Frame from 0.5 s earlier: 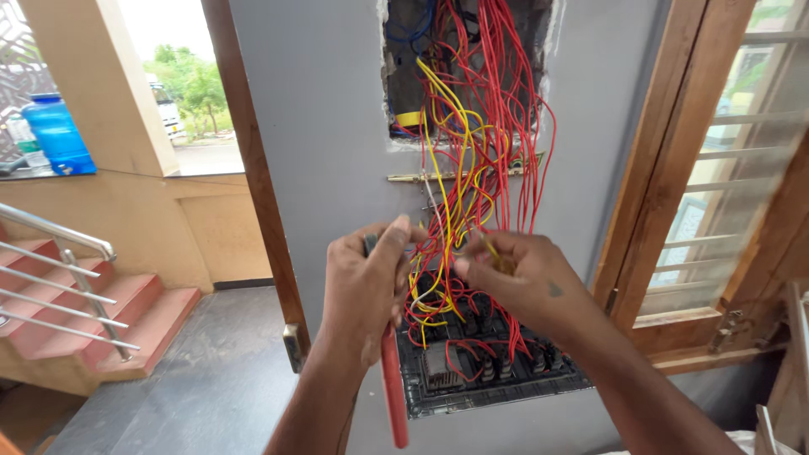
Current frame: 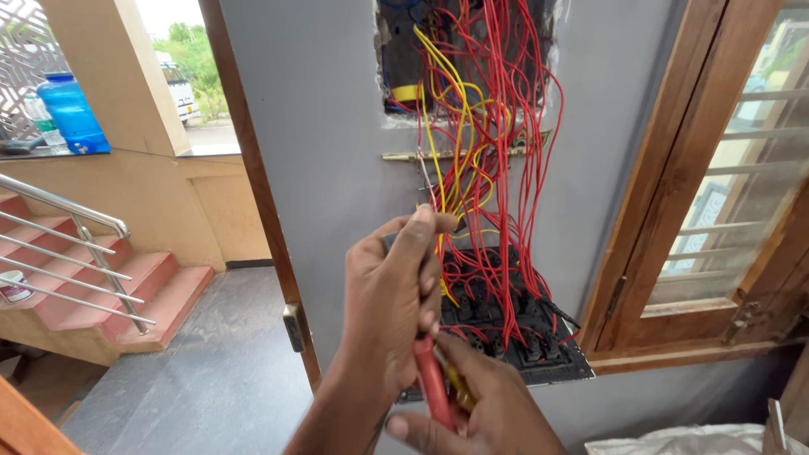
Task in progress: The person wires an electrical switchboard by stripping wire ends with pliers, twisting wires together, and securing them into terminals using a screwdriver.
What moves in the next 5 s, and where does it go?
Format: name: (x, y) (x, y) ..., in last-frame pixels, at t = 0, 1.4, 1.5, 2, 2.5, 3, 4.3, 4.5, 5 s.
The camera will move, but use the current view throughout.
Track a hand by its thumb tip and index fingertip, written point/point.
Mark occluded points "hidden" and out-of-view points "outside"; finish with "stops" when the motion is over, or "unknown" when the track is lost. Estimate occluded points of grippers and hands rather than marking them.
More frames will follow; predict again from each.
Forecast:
red-handled pliers: (427, 360) (360, 280) (355, 278) (351, 383) (349, 391) (387, 308) (377, 320) (375, 409) (370, 420)
yellow-handled screwdriver: (456, 383) (459, 254) (458, 250) (447, 258) (461, 277) (456, 237) (431, 253) (424, 256) hidden
black switchboard panel: (512, 326) (512, 326) (512, 326) (512, 326) (512, 326) (512, 326) (484, 332) (490, 333) (504, 334)
left hand: (419, 209)/(451, 231) (379, 268)/(375, 271) (374, 267)/(370, 271) (407, 271)/(382, 291) (417, 305)/(414, 313) (415, 296)/(402, 318) (391, 296)/(389, 322) (390, 295)/(390, 322) (394, 300)/(388, 331)
right hand: (400, 416)/(417, 340) (442, 276)/(443, 263) (443, 276)/(444, 263) (437, 280)/(440, 265) (446, 292)/(446, 260) (435, 263)/(447, 247) (405, 265)/(428, 238) (407, 271)/(421, 254) (420, 286)/(423, 275)

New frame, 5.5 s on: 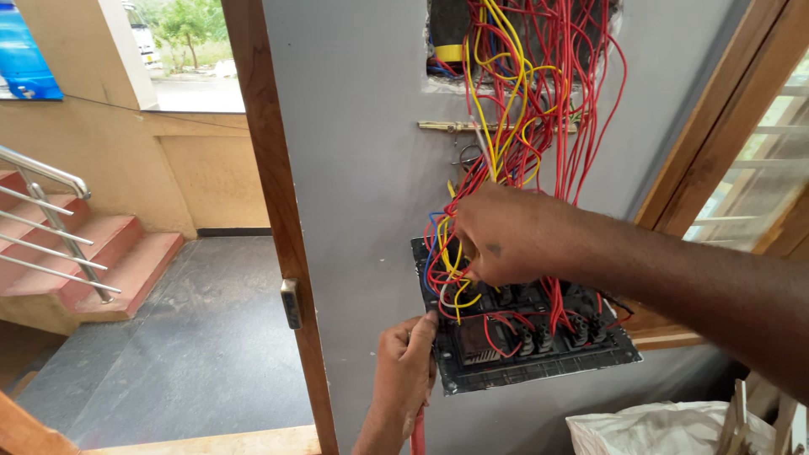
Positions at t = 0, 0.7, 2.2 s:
left hand: (429, 313)/(445, 347) (424, 319)/(424, 351) (429, 321)/(435, 352)

